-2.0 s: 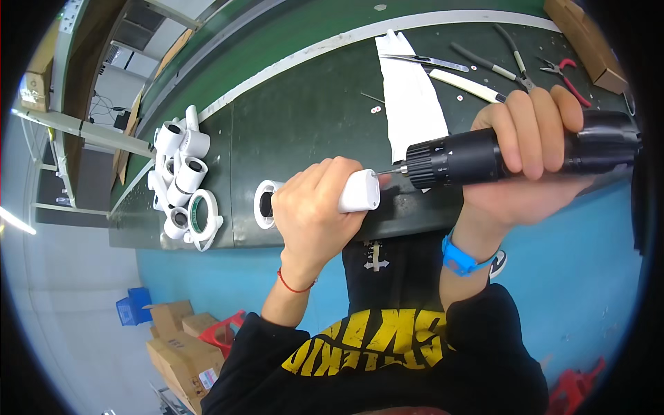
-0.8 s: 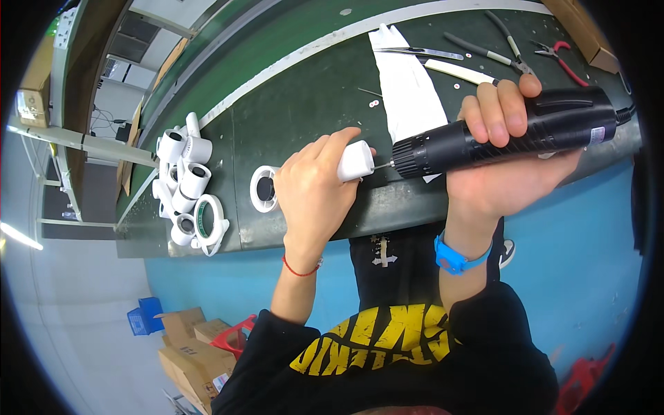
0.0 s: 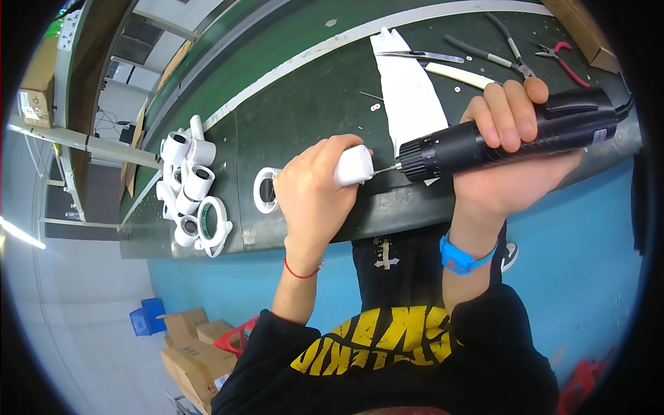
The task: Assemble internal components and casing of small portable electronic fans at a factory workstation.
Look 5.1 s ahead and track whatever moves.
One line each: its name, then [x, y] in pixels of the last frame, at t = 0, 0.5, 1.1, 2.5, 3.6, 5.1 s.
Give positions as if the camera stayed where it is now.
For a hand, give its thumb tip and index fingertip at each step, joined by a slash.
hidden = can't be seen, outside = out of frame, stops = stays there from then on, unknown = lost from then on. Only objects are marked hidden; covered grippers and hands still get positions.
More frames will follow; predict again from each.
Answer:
white handheld fan: [324, 176] [340, 173] [317, 175] [369, 190] [376, 190] [352, 162]
black electric screwdriver: [503, 135] [512, 120] [581, 62] [564, 88] stops
white fan handle cover: hidden hidden [338, 169] [386, 190] [430, 113] [477, 140]
left hand: [359, 158]/[353, 146] [368, 167]/[376, 153] [318, 190]/[300, 146] [368, 203]/[355, 174] [370, 207]/[355, 174] [349, 175]/[346, 156]
right hand: [583, 129]/[544, 105] [583, 143]/[524, 72] [584, 37]/[577, 32] [396, 214]/[391, 171] [448, 137]/[448, 109] [502, 85]/[490, 69]

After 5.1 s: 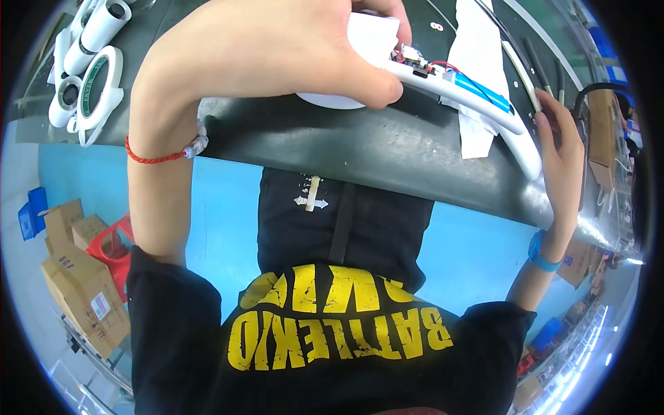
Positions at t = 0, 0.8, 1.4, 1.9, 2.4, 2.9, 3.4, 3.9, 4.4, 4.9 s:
white handheld fan: [407, 67] [396, 122] [399, 127] [410, 126] [408, 121] [408, 124] [410, 135] [403, 138] [416, 140] [424, 143]
thin black-handled screwdriver: [443, 18] [443, 18] [443, 18] [514, 8] [550, 203] [573, 182] [599, 172] [540, 173] [474, 176] [490, 149]
left hand: [405, 83]/[386, 50] [372, 175]/[382, 74] [368, 150]/[393, 97] [378, 143]/[406, 99] [362, 134]/[403, 93] [372, 142]/[405, 96] [373, 161]/[416, 110] [367, 174]/[413, 107] [368, 189]/[407, 113] [429, 188]/[415, 136]
right hand: [541, 115]/[539, 94] [555, 105]/[554, 87] [508, 33]/[508, 21] unknown

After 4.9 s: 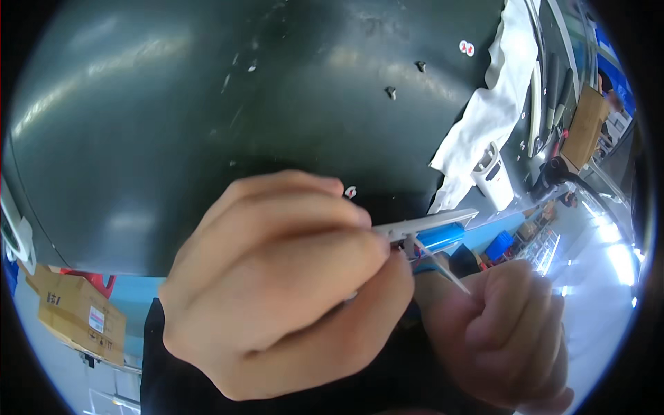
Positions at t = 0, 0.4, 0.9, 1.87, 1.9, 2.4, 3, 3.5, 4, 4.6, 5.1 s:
white handheld fan: [396, 239] [386, 248] [393, 249] [380, 226] [419, 248] [409, 231] [353, 235] [363, 221] [369, 213] [360, 209] [372, 213]
white fan handle cover: [493, 178] [493, 178] [493, 178] [493, 178] [493, 178] [493, 178] [493, 178] [507, 167] [494, 178] [518, 198] [436, 233]
thin black-handled screwdriver: [465, 288] [463, 292] [449, 291] [425, 308] [446, 335] [523, 285] [577, 227] [518, 137] stops
left hand: [393, 281]/[389, 275] [377, 290]/[387, 297] [397, 290]/[390, 300] [388, 285]/[398, 267] [402, 294]/[418, 281] [393, 272]/[395, 272] [335, 246]/[337, 233] [347, 233]/[363, 215] [348, 221]/[361, 206] [344, 216]/[349, 198] [367, 245]/[388, 187]
right hand: [510, 412]/[502, 364] [559, 393]/[514, 361] outside/[497, 384] outside/[482, 392] outside/[483, 402] [498, 414]/[483, 368] [576, 271]/[567, 173] [497, 160]/[509, 140] [489, 163]/[504, 154] [547, 175]/[510, 128] [411, 225]/[427, 220]

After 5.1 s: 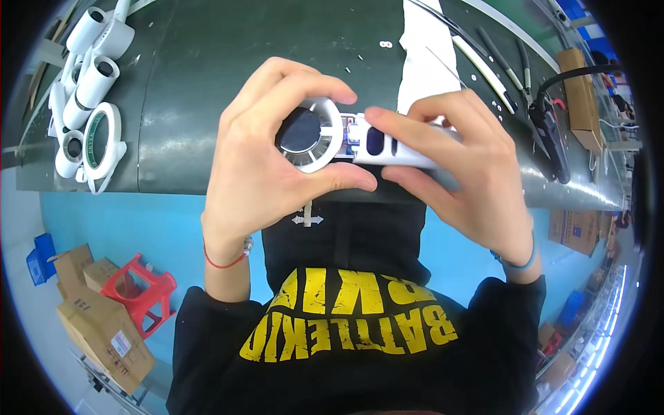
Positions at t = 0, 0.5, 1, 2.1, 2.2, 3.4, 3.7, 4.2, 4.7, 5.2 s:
white handheld fan: [351, 137] [345, 138] [340, 140] [354, 113] [353, 102] [419, 127] [378, 144] [154, 256] [149, 226] [152, 237]
white fan handle cover: [405, 145] [382, 139] [373, 145] [395, 149] [392, 150] [415, 173] [370, 202] [178, 259] [170, 220] [174, 228]
small white plastic button: [482, 129] [482, 129] [482, 129] [482, 129] [482, 129] [467, 179] [437, 208] [440, 144] [429, 162] [475, 217]
left hand: [366, 184]/[341, 100] [342, 170]/[334, 98] [340, 174]/[335, 101] [347, 146]/[250, 44] [319, 173]/[298, 90] [452, 185]/[443, 144] [418, 208]/[408, 162] [188, 217]/[175, 225] [159, 194]/[159, 199] [162, 193]/[155, 203]
right hand: [405, 176]/[380, 123] [383, 167]/[356, 121] [384, 176]/[360, 125] [394, 146]/[371, 162] [407, 139]/[364, 155] [470, 196]/[484, 187] [439, 213]/[456, 212] [446, 150]/[454, 133] [432, 162]/[446, 143] [457, 218]/[472, 192]

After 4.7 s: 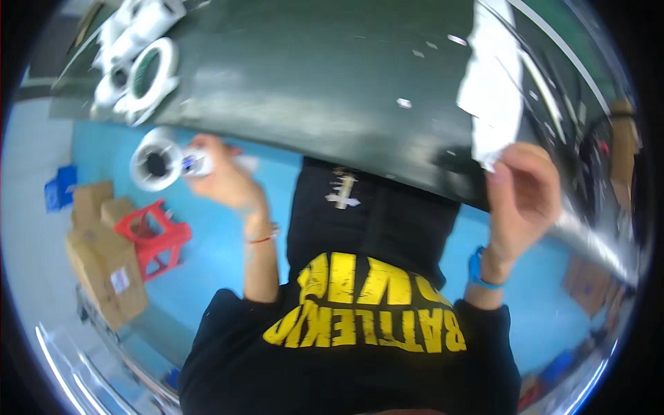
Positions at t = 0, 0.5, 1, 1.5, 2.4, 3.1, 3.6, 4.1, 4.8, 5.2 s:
white handheld fan: [187, 163] [187, 173] [195, 215] [455, 163] [466, 171] [468, 167] [472, 173] [471, 189] [388, 239] [380, 248]
black electric screwdriver: [583, 182] [583, 182] [583, 182] [583, 182] [583, 182] [583, 182] [583, 182] [583, 182] [602, 166] [614, 152]
white fan handle cover: [210, 163] [213, 170] [228, 228] [432, 216] [441, 218] [445, 207] [444, 206] [424, 203] hidden hidden
small white plastic button: [489, 166] [526, 226] [492, 200] [465, 214] [465, 209] [459, 200] [455, 195] [455, 197] hidden hidden
left hand: [205, 134]/[203, 139] [211, 132]/[200, 141] [247, 186]/[208, 167] [445, 252]/[466, 165] [457, 226]/[463, 147] [458, 204]/[476, 157] [472, 209]/[476, 165] [427, 236]/[447, 165] [411, 289]/[419, 251] [411, 279]/[403, 266]
right hand: [489, 168]/[507, 152] [505, 225]/[526, 203] [482, 203]/[500, 173] [462, 221]/[475, 204] [464, 225]/[498, 168] [479, 217]/[490, 179] [496, 224]/[502, 183] [541, 200]/[533, 119] [592, 173]/[606, 161] unknown

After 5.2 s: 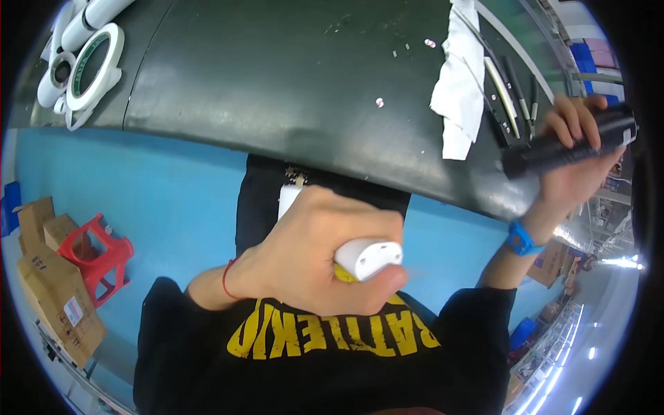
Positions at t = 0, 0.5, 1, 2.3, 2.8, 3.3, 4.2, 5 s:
white handheld fan: [353, 252] [358, 260] [369, 229] [373, 239] [369, 245] [367, 246] [364, 251] [365, 252]
black electric screwdriver: [565, 143] [516, 16] [524, 23] [552, 265] [574, 296] [550, 307] [544, 303] [549, 300]
left hand: [391, 279]/[379, 266] [397, 283]/[379, 276] [420, 249]/[407, 238] [432, 220]/[432, 219] [424, 267]/[403, 260] [413, 264]/[394, 258] [396, 277]/[385, 266] [394, 276]/[385, 265]

